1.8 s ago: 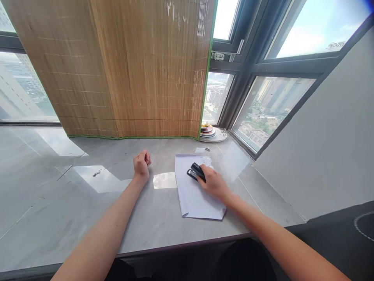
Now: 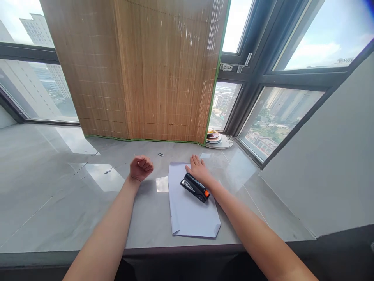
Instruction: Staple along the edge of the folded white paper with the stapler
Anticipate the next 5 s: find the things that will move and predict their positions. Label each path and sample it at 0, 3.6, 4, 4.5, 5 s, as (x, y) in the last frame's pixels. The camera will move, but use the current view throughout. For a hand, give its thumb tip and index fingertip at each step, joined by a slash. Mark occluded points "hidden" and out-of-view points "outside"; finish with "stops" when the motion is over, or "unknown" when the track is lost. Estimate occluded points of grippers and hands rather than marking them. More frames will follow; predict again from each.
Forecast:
black stapler with orange button: (195, 187) (193, 183) (190, 184) (191, 184) (189, 178)
folded white paper: (192, 201) (191, 186) (188, 190) stops
left hand: (142, 152)/(137, 166) (176, 169)/(178, 164) (184, 196)/(185, 182) (182, 196)/(180, 179) (152, 166)/(165, 164)
right hand: (185, 167)/(189, 158) (267, 280)/(246, 262) (203, 186)/(206, 182) (203, 187)/(203, 181) (197, 184)/(191, 180)

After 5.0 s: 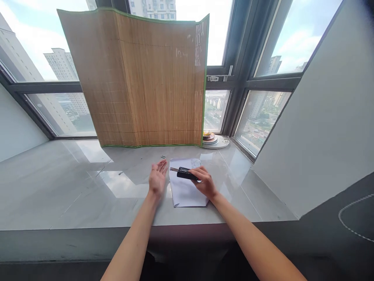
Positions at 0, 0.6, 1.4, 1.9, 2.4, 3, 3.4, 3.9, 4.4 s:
black stapler with orange button: (186, 173) (181, 180) (190, 184) (190, 182) stops
strip of staples: hidden hidden hidden hidden (202, 162) (209, 160) (212, 159) (210, 157) (208, 155)
left hand: (155, 164)/(166, 162) (169, 170)/(176, 167) (179, 173)/(179, 171) (187, 182)/(183, 181) (164, 169)/(167, 180) (161, 169)/(162, 178) (160, 161)/(163, 156) (162, 160)/(165, 161) (172, 155)/(172, 153)
right hand: (192, 176)/(187, 173) (187, 185)/(179, 186) (193, 177)/(191, 173) (189, 186)/(187, 184) (206, 163)/(206, 164) (212, 161)/(210, 162) (214, 160)/(213, 162) (212, 155)/(213, 159) (191, 184)/(187, 179)

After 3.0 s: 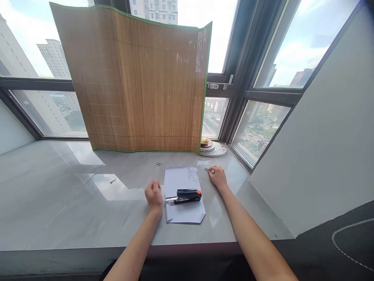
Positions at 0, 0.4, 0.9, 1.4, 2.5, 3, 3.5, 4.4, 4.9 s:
black stapler with orange button: (188, 196) (188, 196) (188, 196) (187, 194) (193, 174) (193, 174) (194, 175) (190, 181) (207, 168)
strip of staples: (159, 164) (159, 164) (160, 169) (164, 164) (179, 174) (179, 173) (179, 174) hidden hidden
left hand: (156, 180)/(157, 190) (156, 169)/(159, 163) (158, 168)/(162, 169) (169, 164)/(169, 162) (183, 176)/(185, 174) (183, 175)/(185, 173) (184, 176)/(185, 174) (186, 181)/(186, 178) (174, 174)/(175, 169)
right hand: (210, 171)/(208, 172) (212, 170)/(210, 171) (210, 165)/(211, 169) (188, 198)/(184, 192) (194, 176)/(191, 172) (194, 176)/(191, 172) (194, 176)/(192, 172) (191, 182)/(189, 177) (207, 169)/(205, 163)

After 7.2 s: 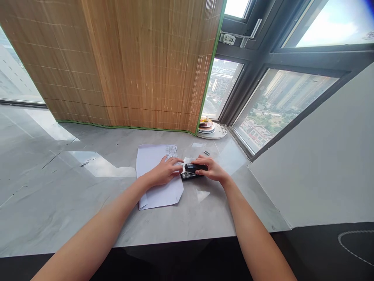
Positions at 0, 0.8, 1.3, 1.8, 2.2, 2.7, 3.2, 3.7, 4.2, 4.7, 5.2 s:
black stapler with orange button: (195, 170) (191, 163) (192, 162) (191, 162) stops
folded white paper: (159, 177) (162, 181) (165, 184) stops
left hand: (179, 172)/(182, 174) (179, 170)/(182, 163) (174, 177)/(185, 169) (176, 180)/(187, 170) stops
right hand: (193, 172)/(189, 167) (192, 165)/(186, 160) (192, 164)/(187, 160) (192, 164)/(184, 155) (191, 162)/(185, 154) (191, 161)/(184, 156) (190, 162)/(181, 157) stops

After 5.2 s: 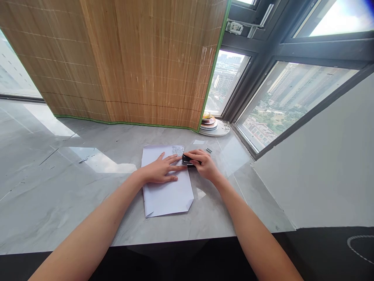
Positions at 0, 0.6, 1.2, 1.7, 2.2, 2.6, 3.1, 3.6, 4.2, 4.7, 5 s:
black stapler with orange button: (191, 160) (190, 160) (190, 161) (190, 161) (201, 155) (164, 159) (196, 174) (204, 178) (185, 176) (140, 174) (139, 173)
folded white paper: (167, 181) (167, 181) (167, 181) (166, 181) (166, 181) (163, 182) (196, 195) (203, 192) (183, 192) (138, 193) (139, 192)
left hand: (178, 179)/(187, 169) (178, 179)/(188, 169) (178, 180)/(188, 170) (177, 179)/(187, 170) (175, 167)/(181, 157) (132, 132)/(127, 147) (135, 134)/(129, 147) (119, 131)/(118, 147) (76, 136)/(91, 151) (67, 136)/(85, 152) (71, 134)/(88, 151)
right hand: (192, 160)/(182, 154) (191, 160)/(182, 156) (191, 160)/(180, 157) (192, 162)/(180, 158) (204, 159)/(199, 146) (168, 164)/(164, 151) (197, 177)/(194, 165) (227, 154)/(222, 151) (180, 159)/(182, 150) (136, 156)/(143, 144) (144, 161)/(135, 160)

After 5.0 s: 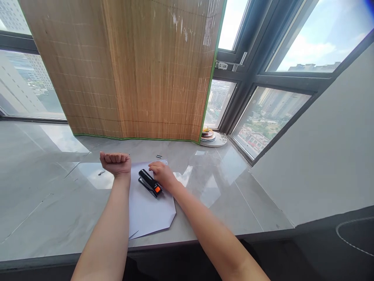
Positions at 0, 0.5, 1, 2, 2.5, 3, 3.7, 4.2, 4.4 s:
black stapler with orange button: (150, 183) (166, 184) (185, 182) (183, 179) (183, 180) (184, 179) (194, 162) (187, 166) (192, 164)
folded white paper: (150, 201) (166, 200) (185, 198) stops
left hand: (100, 150)/(110, 163) (106, 150)/(113, 162) (142, 145)/(137, 159) (172, 163)/(170, 171) (171, 162)/(168, 171) (170, 159)/(168, 169) (168, 153)/(173, 161) (171, 156)/(175, 164) (170, 157)/(173, 158)
right hand: (154, 171)/(146, 171) (167, 182)/(159, 175) (186, 173)/(179, 168) (184, 178)/(178, 173) (197, 173)/(199, 179) (195, 170)/(197, 176) (193, 164)/(192, 160) (190, 171)/(182, 170) (192, 168)/(191, 162)

